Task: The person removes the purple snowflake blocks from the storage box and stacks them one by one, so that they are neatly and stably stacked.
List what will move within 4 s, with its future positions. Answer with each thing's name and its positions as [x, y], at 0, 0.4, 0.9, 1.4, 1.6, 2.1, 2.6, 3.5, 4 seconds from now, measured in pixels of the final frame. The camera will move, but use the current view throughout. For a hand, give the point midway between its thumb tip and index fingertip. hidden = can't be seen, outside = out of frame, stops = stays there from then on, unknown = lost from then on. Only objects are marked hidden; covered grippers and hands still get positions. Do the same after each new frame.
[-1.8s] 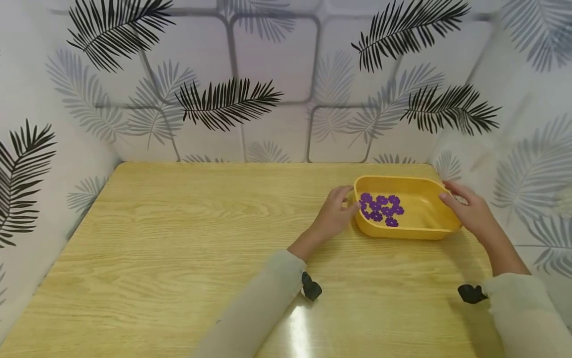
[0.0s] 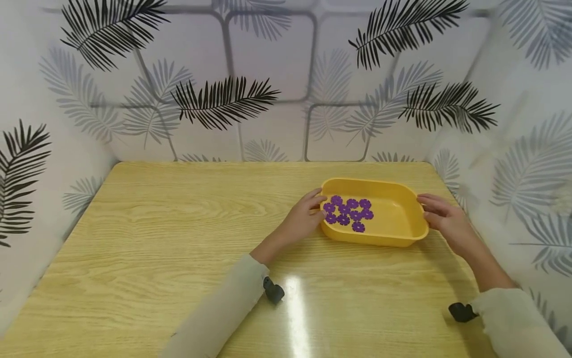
yellow plastic storage box: [374, 211] [353, 213] [332, 215] [309, 216] [298, 215] [281, 216] stops
purple snowflake block: [367, 214] [349, 216] [330, 218] [309, 218] [300, 218] [284, 218] stops
purple snowflake block: [365, 204] [347, 205] [328, 207] [307, 208] [298, 207] [282, 207] stops
purple snowflake block: [356, 216] [338, 218] [318, 220] [297, 220] [287, 221] [271, 221] stops
left hand: [325, 202] [306, 205] [286, 209] [264, 211] [255, 212] [239, 209] [235, 209] unknown
right hand: [411, 203] [392, 203] [372, 203] [351, 203] [343, 203] [327, 202] [324, 202] [314, 193] [289, 200]

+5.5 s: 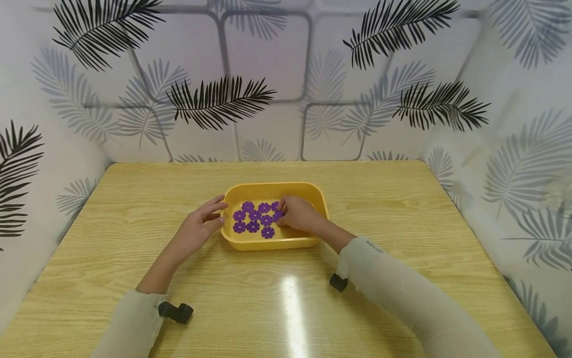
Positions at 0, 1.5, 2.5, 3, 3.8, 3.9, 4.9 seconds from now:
purple snowflake block: [278, 216] [281, 217] [335, 193] [351, 210] [353, 216] [353, 216] hidden
right hand: [280, 216] [278, 217] [328, 194] [344, 207] [346, 214] [346, 214] [306, 191]

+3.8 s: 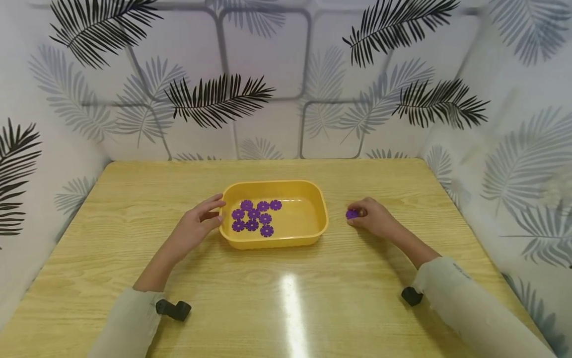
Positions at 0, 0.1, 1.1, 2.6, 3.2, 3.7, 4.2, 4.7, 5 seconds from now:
right hand: [345, 212] [345, 212] [305, 190] [276, 206] [278, 210] stops

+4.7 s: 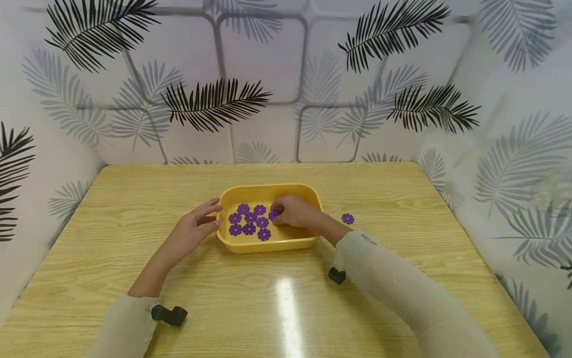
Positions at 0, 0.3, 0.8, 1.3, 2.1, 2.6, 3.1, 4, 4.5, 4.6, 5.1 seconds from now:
purple snowflake block: [274, 215] [274, 215] [275, 214] [277, 214] [278, 213] [277, 203] [310, 192] [349, 207] [351, 214] stops
right hand: [274, 214] [274, 215] [274, 215] [277, 210] [276, 212] [277, 204] [306, 193] [345, 205] [345, 212] stops

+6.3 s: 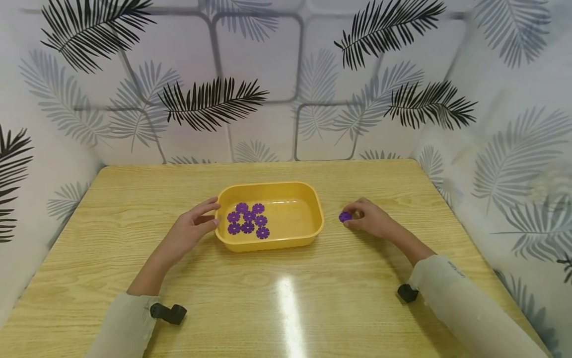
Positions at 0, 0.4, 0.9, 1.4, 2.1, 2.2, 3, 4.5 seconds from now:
right hand: [340, 215] [340, 215] [335, 198] [304, 193] [270, 205] [268, 206] [264, 216] [265, 215]

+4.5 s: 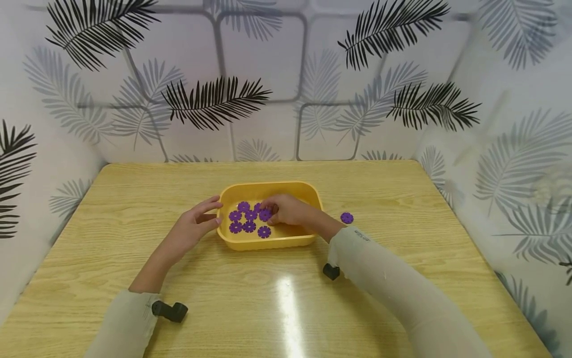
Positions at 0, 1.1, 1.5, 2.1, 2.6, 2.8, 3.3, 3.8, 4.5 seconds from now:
purple snowflake block: [265, 215] [274, 200] [295, 194] [335, 189] [348, 200] [350, 206] [349, 213] stops
right hand: [267, 214] [275, 201] [295, 195] [331, 189] [344, 200] [345, 205] [344, 211] stops

